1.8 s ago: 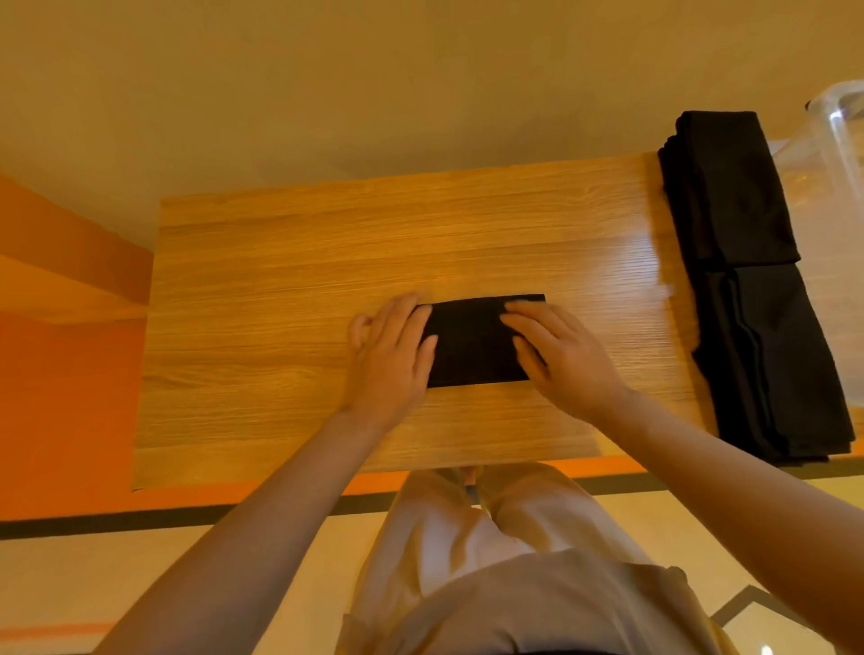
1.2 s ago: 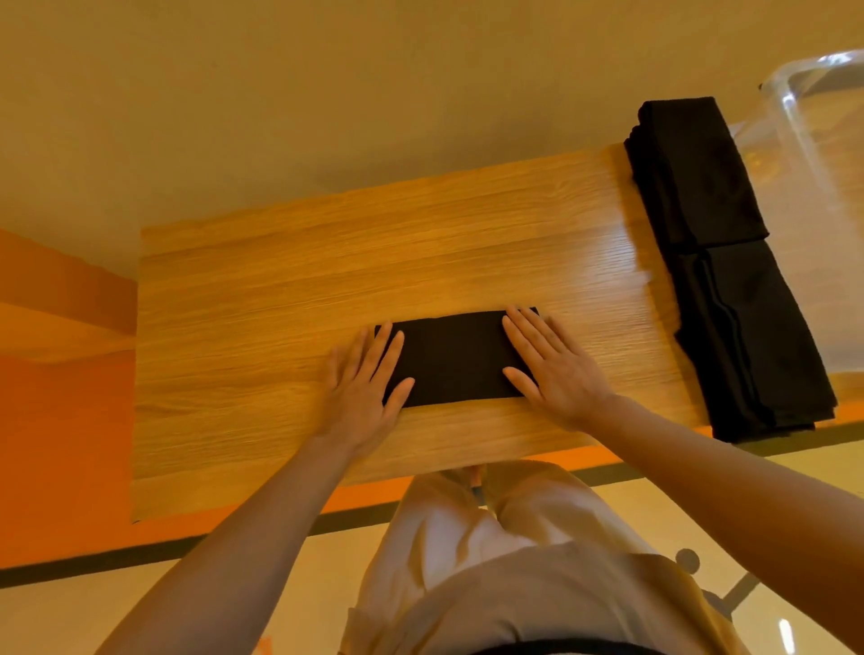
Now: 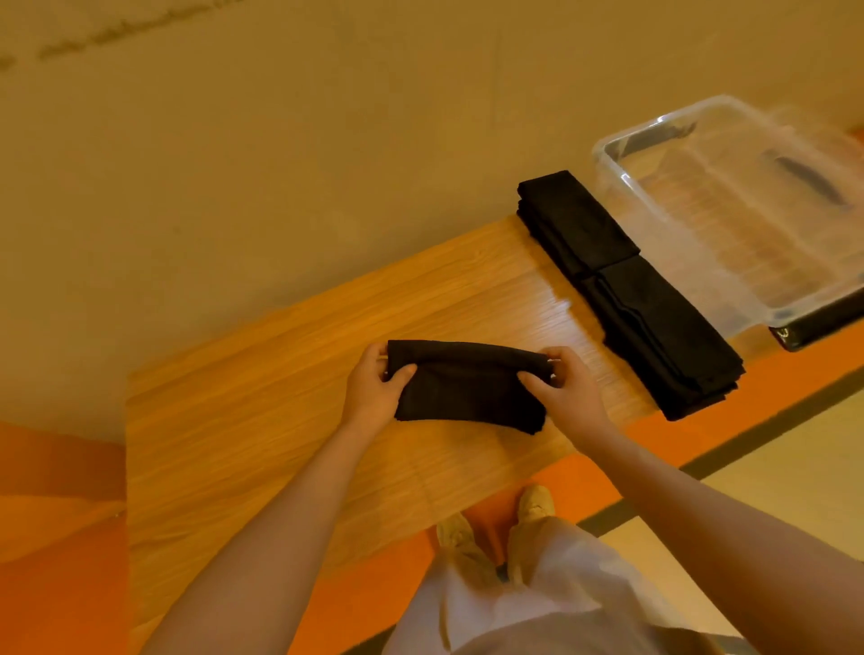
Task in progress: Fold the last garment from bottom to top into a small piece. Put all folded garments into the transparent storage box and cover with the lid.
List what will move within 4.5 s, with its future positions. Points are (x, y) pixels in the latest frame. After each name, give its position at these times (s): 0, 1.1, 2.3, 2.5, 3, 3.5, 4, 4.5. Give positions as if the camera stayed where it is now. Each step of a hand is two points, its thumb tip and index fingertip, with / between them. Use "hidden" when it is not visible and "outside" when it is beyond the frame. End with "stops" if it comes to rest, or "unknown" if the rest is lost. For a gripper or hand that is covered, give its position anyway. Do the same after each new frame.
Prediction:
small folded black garment: (470, 384) (669, 313) (655, 331) hidden hidden hidden hidden hidden
stack of folded black garments: (661, 335) (661, 335) (654, 332) (636, 335) (597, 366) (603, 363) (624, 380) (638, 385)
left hand: (412, 360)/(397, 343) (636, 254)/(635, 235) (651, 320)/(657, 285) (629, 333)/(626, 294) (589, 366)/(558, 338) (535, 328)/(499, 317) (591, 346)/(561, 330) (612, 355)/(608, 343)
right hand: (522, 371)/(533, 358) (719, 346)/(752, 345) (630, 378)/(668, 333) (628, 390)/(649, 336) (619, 420)/(610, 357) (668, 369)/(698, 359) (677, 390)/(714, 398) (681, 401)/(697, 398)

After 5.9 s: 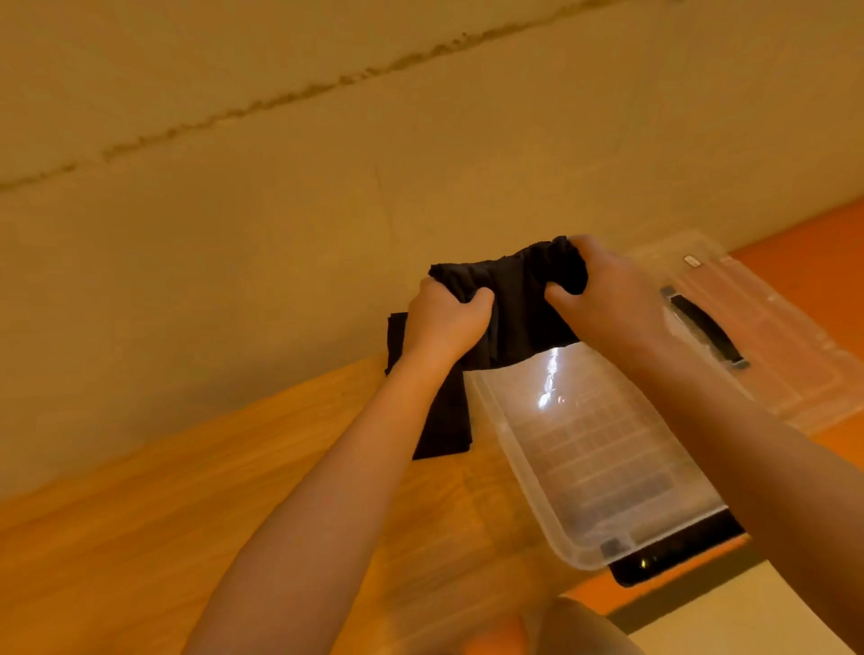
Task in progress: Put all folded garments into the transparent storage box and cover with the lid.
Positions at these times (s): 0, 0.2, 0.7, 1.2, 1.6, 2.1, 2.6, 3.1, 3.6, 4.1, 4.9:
stack of folded black garments: (510, 305) (556, 308) (541, 336) (539, 336) stops
stack of folded black garments: (435, 405) (435, 405) (435, 405) (435, 405) (435, 405) (435, 405) (435, 405) (426, 375) (372, 400) (299, 487) (318, 503)
left hand: (481, 288)/(464, 289) (536, 295)/(511, 302) (517, 332)/(489, 334) (540, 348)/(512, 315) (540, 335)/(501, 314) (515, 308)/(487, 282) (410, 366)/(406, 330) (426, 353)/(443, 327) (364, 381)/(368, 349) (282, 504)/(265, 493) (284, 513)/(262, 509)
right hand: (552, 278)/(566, 239) (594, 282)/(602, 254) (564, 310)/(571, 294) (539, 341)/(539, 313) (545, 331)/(541, 305) (525, 303)/(525, 279) (418, 383)/(423, 345) (397, 422)/(429, 391) (371, 457)/(381, 409) (320, 501)/(312, 470) (346, 481)/(367, 459)

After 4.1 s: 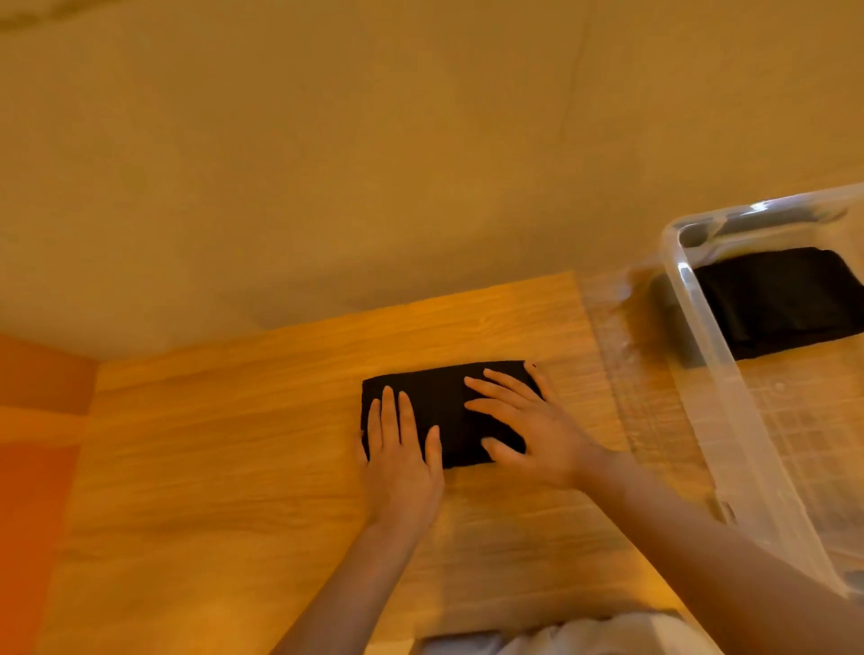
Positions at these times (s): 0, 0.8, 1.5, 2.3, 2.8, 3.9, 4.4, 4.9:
stack of folded black garments: (451, 413) (464, 428) (477, 422) (831, 284) (862, 408) hidden (770, 395) (757, 395)
left hand: (431, 427)/(403, 407) (425, 434)/(397, 421) (435, 422)/(398, 389) (842, 263)/(781, 186) outside/(807, 343) unknown
right hand: (482, 437)/(464, 398) (496, 417)/(515, 396) (514, 412)/(529, 370) outside outside unknown

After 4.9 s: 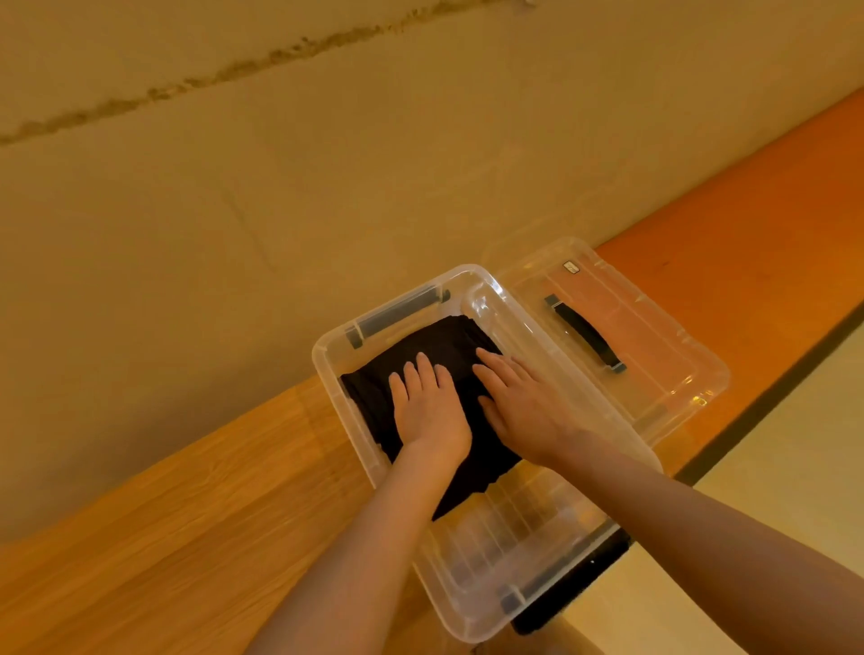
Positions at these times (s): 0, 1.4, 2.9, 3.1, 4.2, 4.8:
transparent storage box: (483, 448) (483, 448) (483, 448) (483, 448) (483, 448) (458, 449)
transparent lid with black handle: (587, 334) (605, 338) (647, 245) (625, 238) (464, 411) (459, 411)
left hand: (456, 400)/(434, 350) (560, 288)/(554, 272) (513, 198)/(540, 159) (479, 198)/(506, 155) (392, 309)/(378, 293) (339, 339)/(356, 312)
right hand: (478, 393)/(474, 363) (648, 408)/(641, 398) (751, 325)/(804, 291) (745, 317)/(806, 275) (534, 528)/(574, 481) (557, 512)/(593, 449)

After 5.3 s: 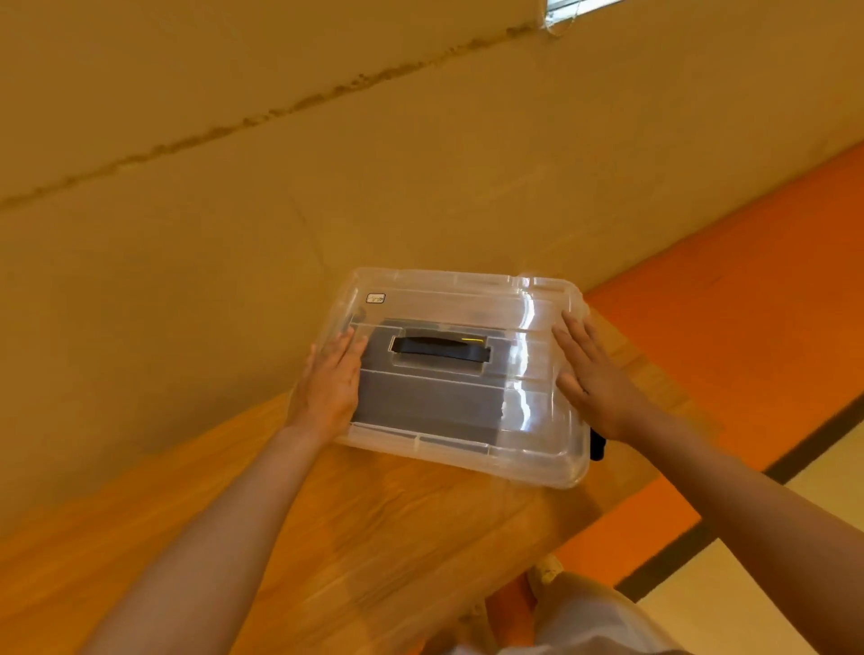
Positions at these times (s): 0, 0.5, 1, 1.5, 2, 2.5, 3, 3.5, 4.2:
transparent storage box: (456, 392) (407, 407) (400, 426) (395, 425) (396, 417) (396, 417) (394, 417) (393, 418) (379, 428)
transparent lid with black handle: (444, 357) (390, 384) (384, 405) (377, 401) (373, 395) (377, 395) (376, 395) (375, 396) (365, 407)
left hand: (353, 358)/(361, 329) (333, 438)/(299, 410) (271, 486)/(232, 480) (264, 455)/(238, 427) (246, 441)/(224, 459) (251, 450)/(235, 465) (252, 451)/(239, 466) (252, 452)/(223, 450) (316, 453)/(290, 416)
right hand: (547, 365)/(558, 320) (490, 337)/(473, 295) (488, 334)/(462, 301) (476, 342)/(462, 308) (467, 331)/(495, 315) (469, 333)/(495, 340) (471, 330)/(494, 344) (472, 332)/(491, 339) (431, 400)/(418, 368)

